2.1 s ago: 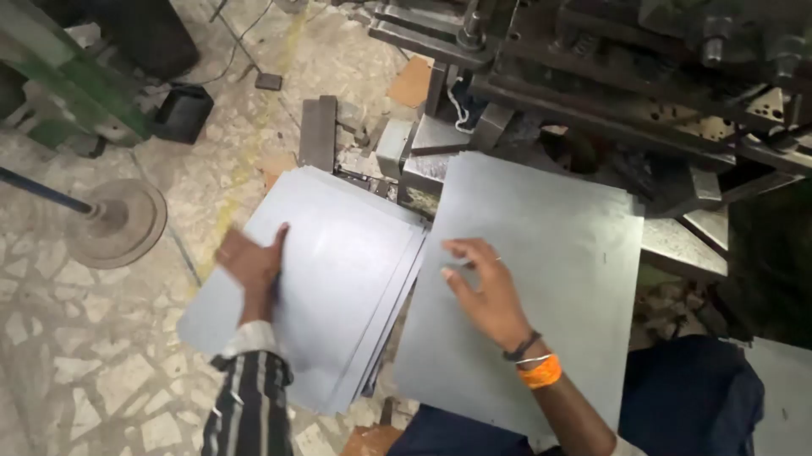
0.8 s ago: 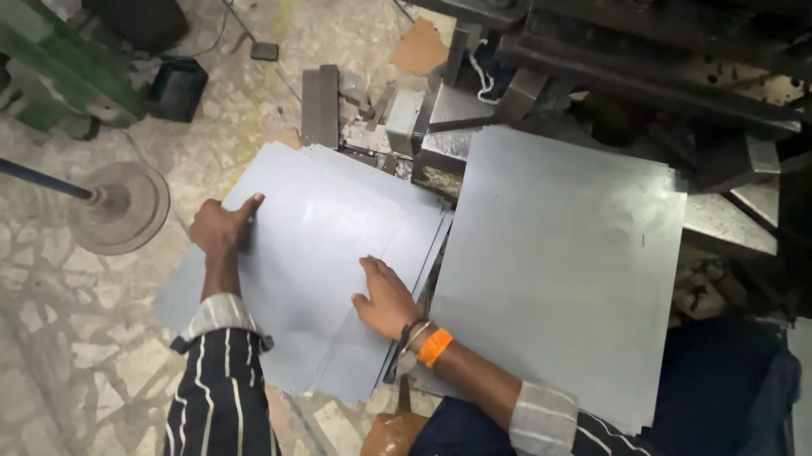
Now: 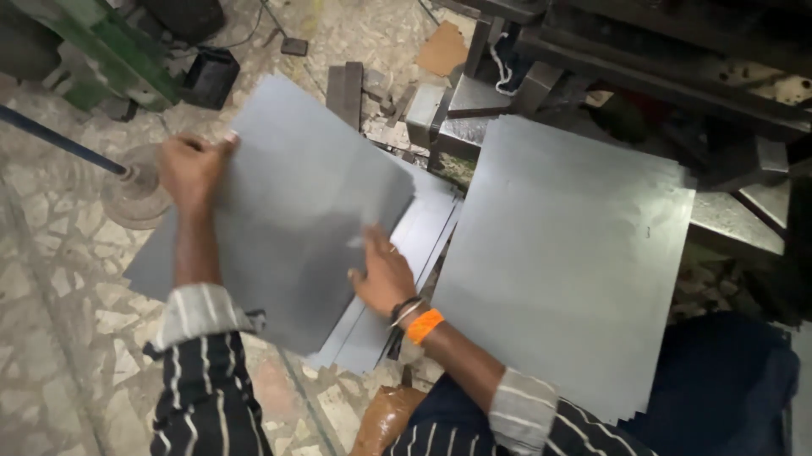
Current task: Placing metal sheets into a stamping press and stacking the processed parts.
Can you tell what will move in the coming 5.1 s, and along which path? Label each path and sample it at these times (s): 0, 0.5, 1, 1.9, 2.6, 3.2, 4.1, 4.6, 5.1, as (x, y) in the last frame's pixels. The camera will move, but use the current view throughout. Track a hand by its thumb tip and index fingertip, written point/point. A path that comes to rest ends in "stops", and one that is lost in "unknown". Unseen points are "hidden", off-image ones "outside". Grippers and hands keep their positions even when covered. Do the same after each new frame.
grey metal sheet: (285, 215) (500, 216) (699, 222) (693, 138) (697, 140) (567, 283) (555, 382) stops
grey metal sheet: (412, 234) (412, 234) (412, 234) (412, 234) (412, 234) (412, 234) (315, 231) (610, 236) (671, 209)
left hand: (232, 145)/(213, 153) (316, 156)/(349, 176) (606, 207)/(593, 166) (583, 112)/(568, 97) (588, 113)/(572, 88) (452, 227)/(437, 195) (221, 164)/(209, 184) (501, 237)/(492, 183) (561, 198)/(549, 163)
right hand: (352, 276)/(368, 231) (613, 243)/(621, 221) (809, 243)/(803, 221) (801, 153)/(803, 136) (802, 164)/outside (661, 288)/(710, 259) (443, 246)/(461, 213) (719, 267)/(723, 244) (755, 214)/(750, 211)

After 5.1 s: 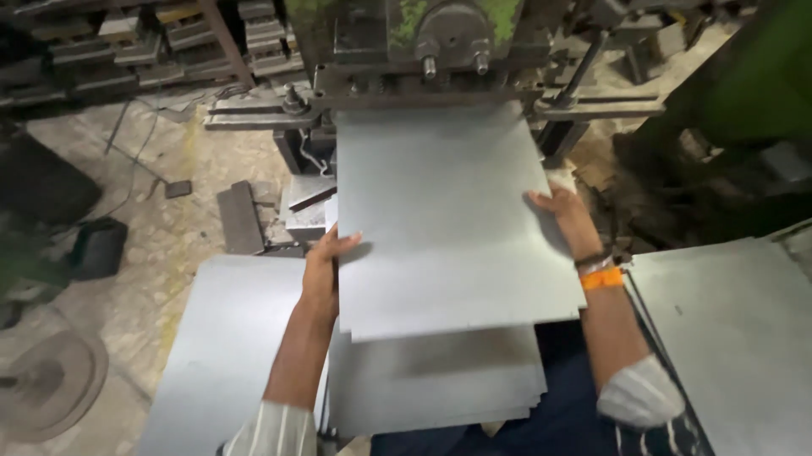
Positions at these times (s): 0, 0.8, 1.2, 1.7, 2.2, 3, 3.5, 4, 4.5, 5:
grey metal sheet: (450, 213) (440, 178) (435, 178) (431, 224) (437, 340) stops
grey metal sheet: (235, 355) (235, 355) (235, 355) (235, 355) (235, 355) (182, 380) (415, 279) (441, 178) stops
left hand: (358, 240)/(351, 217) (365, 194)/(352, 178) (361, 194)/(349, 179) (364, 266)/(332, 234) (294, 330)/(271, 296) (85, 353)/(75, 389) (290, 291)/(308, 262) (372, 172)/(354, 155) (369, 169)/(357, 156) (369, 165)/(350, 151)
right hand: (520, 190)/(525, 188) (510, 150)/(512, 143) (502, 150)/(506, 148) (507, 214)/(519, 186) (479, 269)/(482, 233) (271, 366)/(279, 320) (511, 265)/(518, 223) (521, 153)/(521, 138) (516, 151)/(521, 147) (521, 147)/(524, 131)

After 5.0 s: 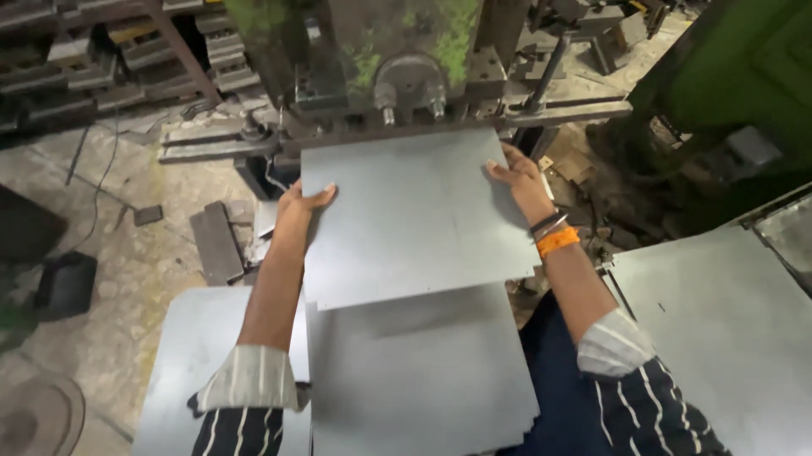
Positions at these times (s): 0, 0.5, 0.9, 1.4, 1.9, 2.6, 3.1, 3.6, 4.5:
grey metal sheet: (412, 196) (407, 318) (424, 349) (424, 349) (424, 349) (424, 349) (424, 349) (424, 349) hidden
grey metal sheet: (203, 361) (203, 361) (200, 417) (121, 418) (391, 295) (421, 189) (419, 187) (421, 187) (431, 330)
left hand: (339, 189)/(320, 175) (324, 328)/(296, 301) (194, 368)/(137, 386) (20, 397)/(33, 424) (288, 327)/(298, 315) (354, 197)/(339, 184) (350, 195)/(340, 190) (349, 192)/(337, 183) (252, 340)/(206, 336)
right hand: (490, 162)/(492, 145) (494, 292)/(509, 260) (281, 349)/(272, 323) (240, 385)/(260, 323) (491, 267)/(492, 242) (502, 156)/(503, 147) (488, 155)/(489, 148) (493, 156)/(496, 142) (301, 364)/(292, 325)

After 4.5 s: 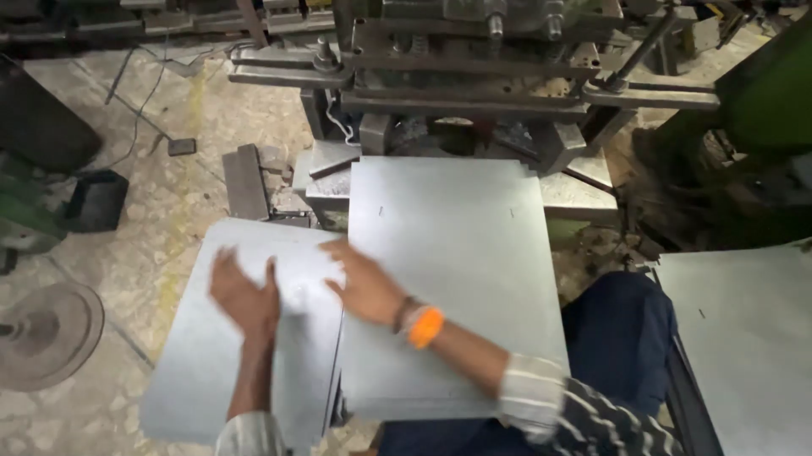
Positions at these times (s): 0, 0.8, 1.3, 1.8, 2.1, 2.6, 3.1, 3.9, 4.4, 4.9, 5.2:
grey metal sheet: (247, 329) (241, 340) (223, 340) (233, 343) (158, 342) (385, 267) (456, 163) (450, 153) (443, 212) (424, 275) (424, 275)
grey metal sheet: hidden hidden hidden hidden (179, 306) (179, 306) (179, 306) (179, 306) (179, 306) (179, 306) (198, 357)
left hand: (276, 260)/(234, 249) (218, 298)/(163, 309) (156, 309)/(130, 331) (187, 290)/(147, 318) (85, 287)/(57, 340) (231, 250)/(282, 253) (382, 157)/(366, 144) (377, 134)/(366, 123) (375, 226)/(356, 204) (294, 249)/(271, 231) (187, 297)/(149, 331)
right hand: (327, 282)/(322, 245) (290, 327)/(299, 294) (272, 316)/(272, 307) (276, 318)/(265, 311) (277, 303)/(260, 299) (488, 265)/(495, 238) (546, 143)/(547, 128) (535, 129)/(535, 118) (523, 204)/(533, 177) (394, 239)/(387, 226) (266, 316)/(255, 305)

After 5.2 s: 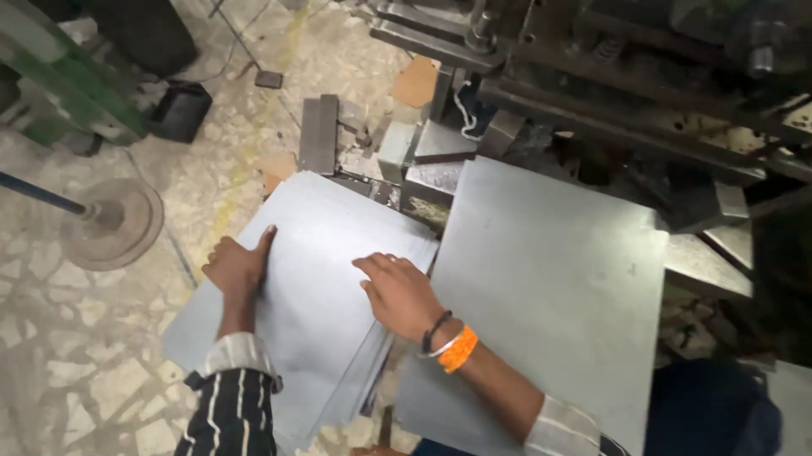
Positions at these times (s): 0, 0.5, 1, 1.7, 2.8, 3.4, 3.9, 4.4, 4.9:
grey metal sheet: (294, 304) (289, 273) (253, 282) (498, 298) (650, 180) (610, 170) (567, 282) (555, 346) (555, 346)
grey metal sheet: hidden hidden (346, 250) (346, 250) (346, 250) (346, 250) (346, 250) (346, 250) (239, 258)
left hand: (277, 228)/(233, 248) (246, 207)/(221, 192) (237, 210)/(201, 234) (342, 211)/(373, 223) (541, 137)/(526, 124) (524, 129)/(512, 118) (487, 258)/(473, 219) (359, 196)/(322, 172) (177, 177)/(156, 213)
right hand: (363, 283)/(354, 267) (374, 273)/(364, 260) (379, 280)/(371, 271) (596, 304)/(614, 279) (725, 170)/(731, 159) (716, 171)/(713, 176) (674, 286)/(686, 264) (461, 241)/(463, 209) (428, 261)/(419, 242)

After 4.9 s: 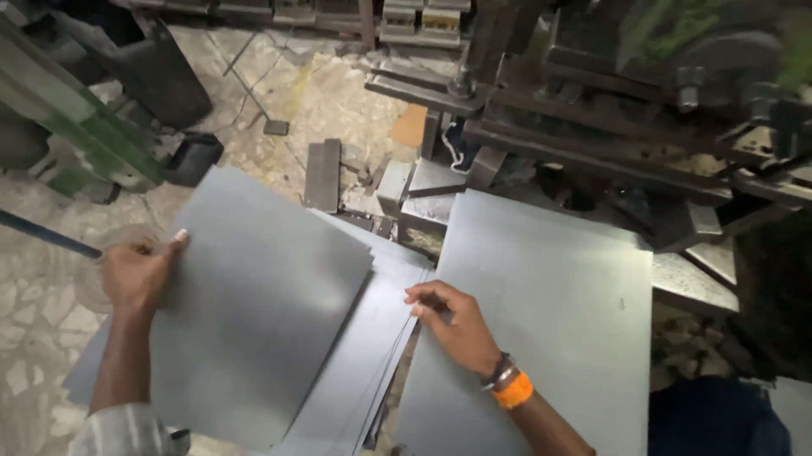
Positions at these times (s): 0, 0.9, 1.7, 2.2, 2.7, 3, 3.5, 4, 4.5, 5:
grey metal sheet: (235, 317) (646, 259) (636, 229) (623, 220) (590, 362) (550, 385) stops
grey metal sheet: (355, 342) (355, 342) (355, 342) (355, 342) (355, 342) (355, 342) (253, 373) (384, 347) (628, 368) (642, 272)
left hand: (180, 238)/(158, 272) (531, 233)/(518, 209) (530, 198)/(516, 182) (522, 189)/(510, 174) (498, 345)/(478, 294) (434, 299)/(418, 276) (231, 301)/(194, 318) (290, 243)/(286, 246) (500, 326)/(484, 268) (534, 218)/(520, 199)
right hand: (416, 313)/(408, 296) (708, 260)/(692, 245) (707, 225)/(710, 222) (714, 214)/(719, 200) (690, 380)/(715, 358) (576, 330)/(596, 297) (351, 364)/(345, 337) (494, 366)/(477, 346) (725, 361)/(729, 326) (725, 258)/(725, 241)

